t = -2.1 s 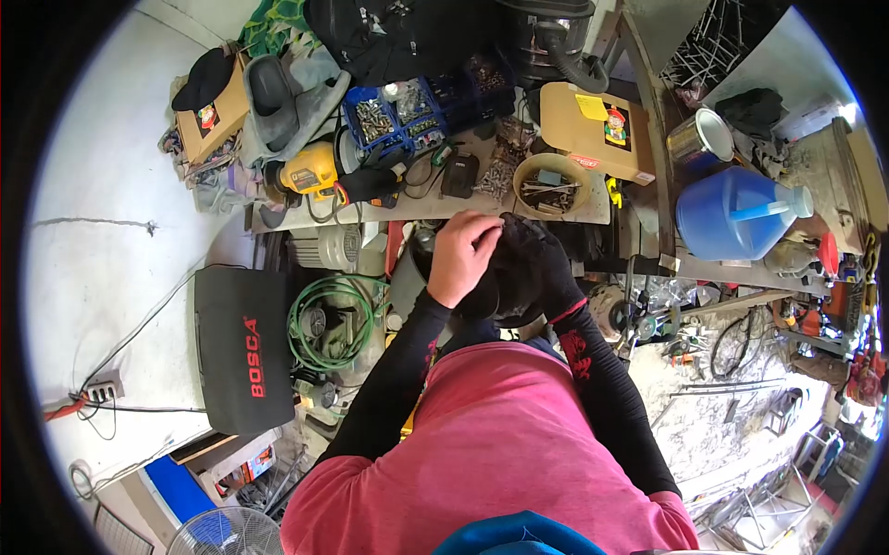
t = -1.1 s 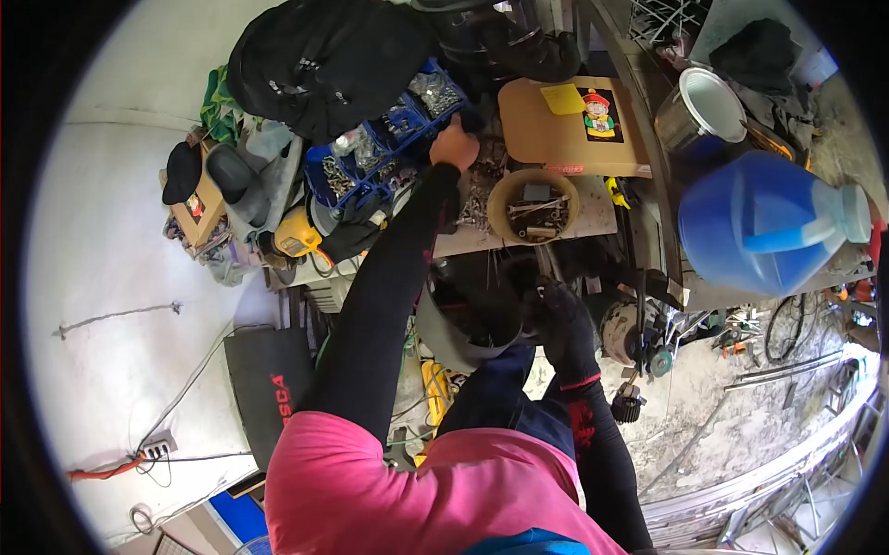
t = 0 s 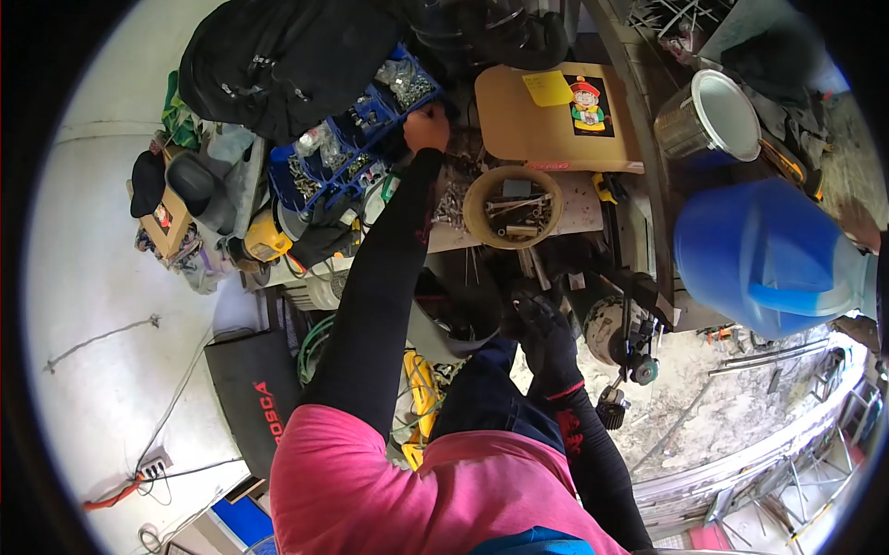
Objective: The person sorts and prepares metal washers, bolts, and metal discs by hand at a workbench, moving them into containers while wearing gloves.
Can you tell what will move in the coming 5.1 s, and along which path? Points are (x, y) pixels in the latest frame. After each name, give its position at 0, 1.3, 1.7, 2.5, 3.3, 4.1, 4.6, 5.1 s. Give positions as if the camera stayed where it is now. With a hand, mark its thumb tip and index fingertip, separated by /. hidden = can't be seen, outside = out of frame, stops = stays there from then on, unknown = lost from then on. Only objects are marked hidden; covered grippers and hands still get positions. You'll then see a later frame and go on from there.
dark metal part: (528, 307) (516, 298) (513, 333) (522, 350) (518, 342) (528, 337) (535, 347) (527, 347)
small metal washer: hidden (486, 283) (484, 315) (501, 343) hidden (500, 343) (515, 346) (508, 357)
left hand: (442, 105)/(436, 105) (479, 284)/(488, 283) (480, 323)/(478, 310) (497, 348)/(492, 340) (521, 362)/(512, 357) (500, 351)/(509, 336) (507, 352)/(507, 343) (503, 362)/(497, 356)
right hand: (529, 306)/(519, 296) (535, 301)/(511, 289) (501, 346)/(496, 311) (496, 375)/(486, 345) (509, 367)/(502, 336) (503, 363)/(504, 340) (507, 372)/(507, 348) (502, 376)/(501, 356)

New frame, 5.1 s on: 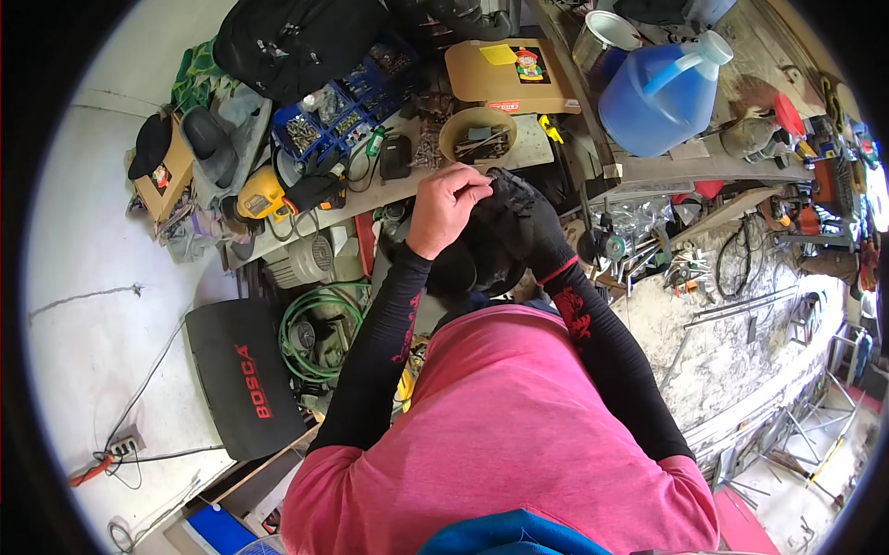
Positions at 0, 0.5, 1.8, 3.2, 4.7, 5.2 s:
dark metal part: (506, 185) (504, 218) (526, 217) (461, 183) (495, 210) (495, 210)
small metal washer: (492, 182) (491, 218) hidden hidden hidden hidden
left hand: (489, 187)/(483, 181) (490, 231)/(490, 215) (477, 133)/(479, 133) (448, 187)/(442, 182) (302, 132)/(301, 126) (295, 120)/(293, 116)
right hand: (489, 218)/(485, 196) (489, 238)/(487, 228) (550, 213)/(530, 200) (456, 192)/(448, 185) (489, 224)/(487, 216) (479, 222)/(482, 203)

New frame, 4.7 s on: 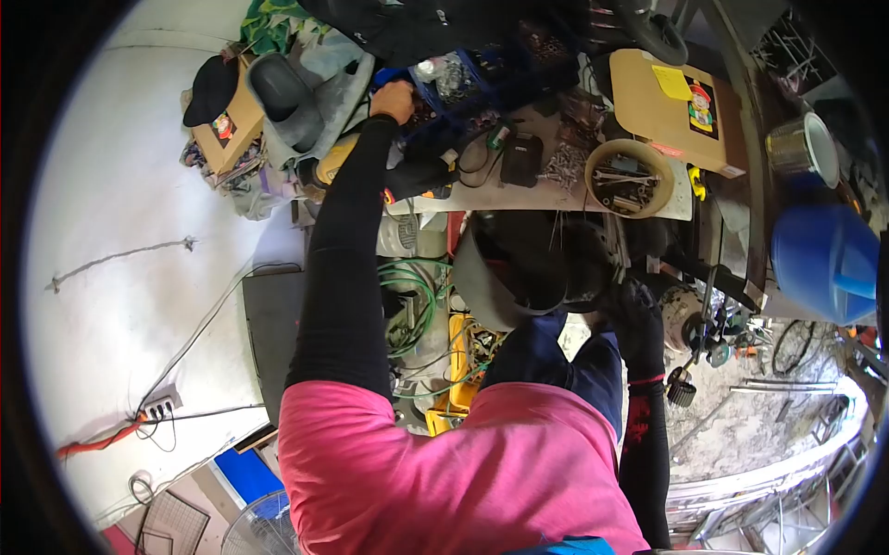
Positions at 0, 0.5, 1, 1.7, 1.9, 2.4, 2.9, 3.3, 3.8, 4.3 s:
dark metal part: (632, 286) (632, 288) (634, 286) (653, 300) (655, 303) (646, 319) (656, 308) (657, 320) (657, 303) (657, 291)
small silver fastener: hidden hidden (612, 290) (640, 309) (644, 316) hidden hidden hidden hidden hidden
small silver washer: hidden hidden hidden hidden hidden hidden hidden hidden (449, 76) (546, 167)
left hand: (411, 102)/(410, 93) (406, 90)/(404, 84) (604, 295)/(606, 290) (635, 317)/(630, 308) (637, 326)/(642, 310) (632, 334)/(631, 326) (464, 84)/(471, 79) (464, 83)/(464, 80) (448, 74)/(446, 72) (531, 166)/(542, 162)
right hand: (621, 302)/(620, 287) (612, 296)/(621, 274) (629, 292)/(619, 270) (652, 307)/(646, 288) (638, 317)/(636, 298) (622, 343)/(627, 316) (634, 320)/(637, 298) (648, 323)/(645, 307) (645, 305)/(643, 284) (642, 299)/(643, 272)

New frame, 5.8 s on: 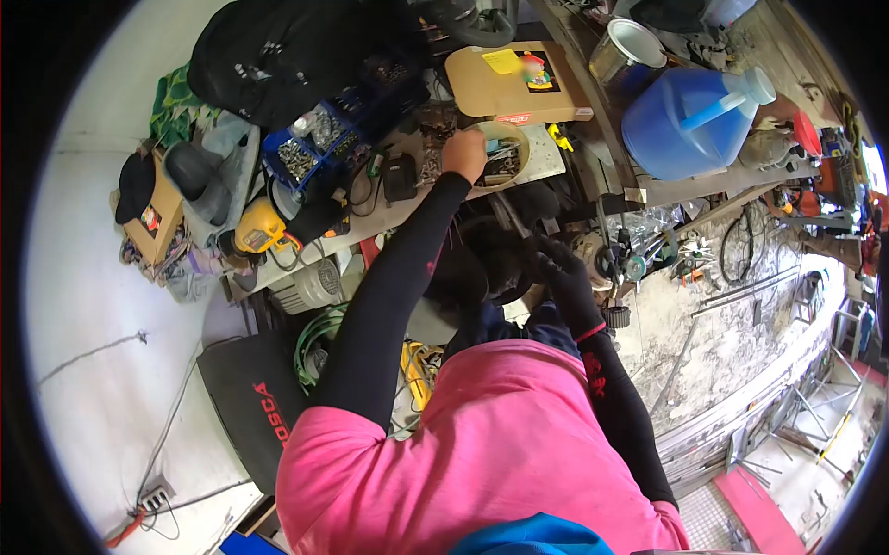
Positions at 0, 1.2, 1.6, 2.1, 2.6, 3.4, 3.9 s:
dark metal part: (547, 254) (510, 256) (522, 256) hidden hidden hidden hidden
left hand: (483, 141)/(480, 145) (331, 132)/(335, 126) (316, 121)/(319, 118) (265, 159)/(274, 151) (301, 167)/(298, 164) (292, 167)/(289, 161) (289, 144)/(289, 143)
right hand: (539, 258)/(537, 242) (498, 254)/(495, 250) (514, 255)/(510, 246) (501, 255)/(494, 248) (518, 262)/(513, 254) (501, 269)/(498, 257) (502, 268)/(498, 259)

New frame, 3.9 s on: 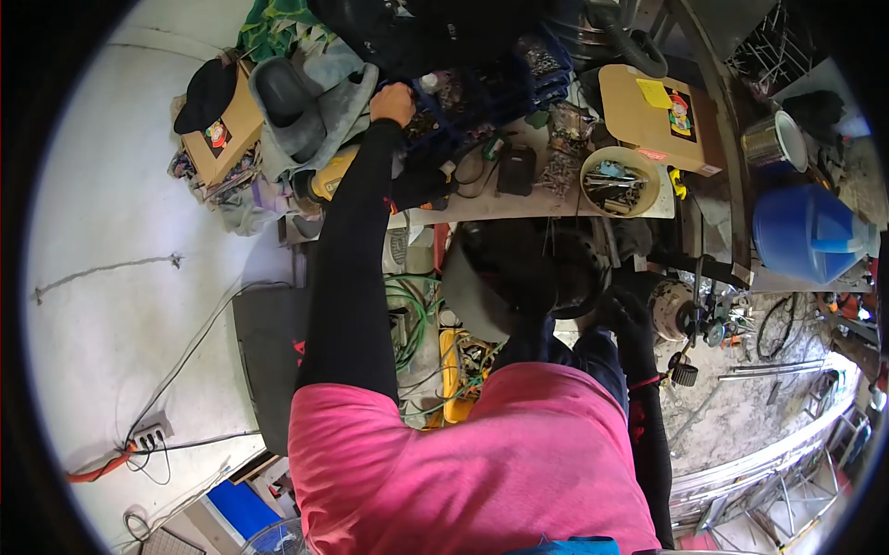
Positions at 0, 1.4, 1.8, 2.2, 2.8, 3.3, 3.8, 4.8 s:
dark metal part: hidden (665, 304) (662, 308) (664, 310) (659, 313) (654, 310) (656, 306) (703, 291)
left hand: (408, 97)/(407, 96) (527, 181)/(532, 180) (543, 56)/(547, 54) (511, 92)/(520, 94) (560, 98)/(544, 97) (561, 83)/(554, 86) (551, 84)/(553, 90) (687, 283)/(682, 279)
right hand: (614, 304)/(610, 293) (648, 320)/(652, 296) (660, 318)/(650, 305) (661, 314)/(652, 306) (656, 313)/(647, 303) (651, 311)/(643, 302) (653, 309)/(644, 300) (686, 301)/(691, 279)

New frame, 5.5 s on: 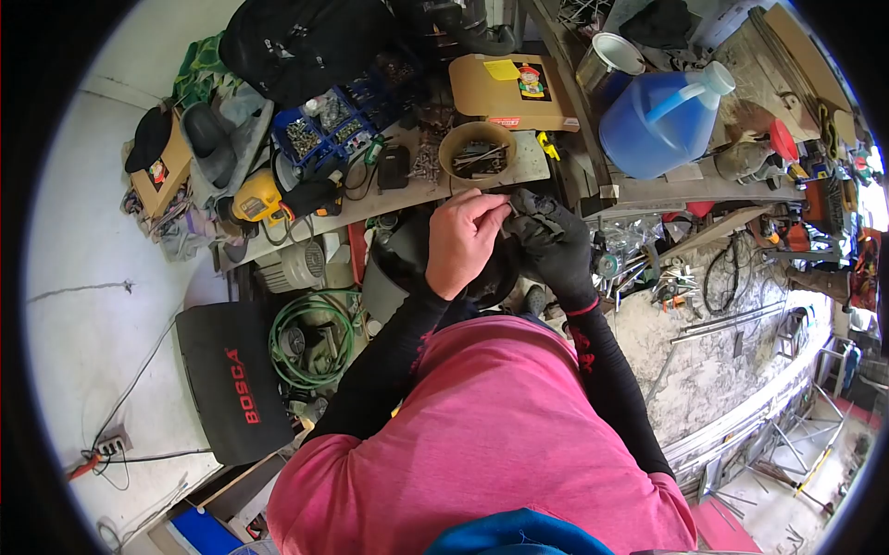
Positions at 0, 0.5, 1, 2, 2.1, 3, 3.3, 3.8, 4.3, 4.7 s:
dark metal part: (535, 211) (532, 219) (532, 224) (534, 223) (534, 223) (526, 238) (533, 241) (516, 240) (529, 240) (516, 243)
small metal washer: (508, 203) (513, 226) (509, 226) (512, 214) (511, 216) hidden hidden hidden hidden hidden
left hand: (507, 208)/(503, 202) (511, 231)/(503, 222) (505, 232)/(497, 223) (507, 219)/(507, 212) (508, 221)/(505, 218) (486, 139)/(479, 149) (480, 135)/(475, 140) (420, 103)/(409, 99) (413, 99)/(405, 98) (411, 92)/(405, 96)
right hand: (518, 230)/(519, 202) (516, 237)/(511, 209) (514, 246)/(506, 225) (516, 235)/(514, 211) (515, 237)/(515, 213) (522, 244)/(522, 229) (527, 245)/(526, 231) (506, 243)/(504, 232) (524, 240)/(520, 233) (513, 242)/(509, 235)

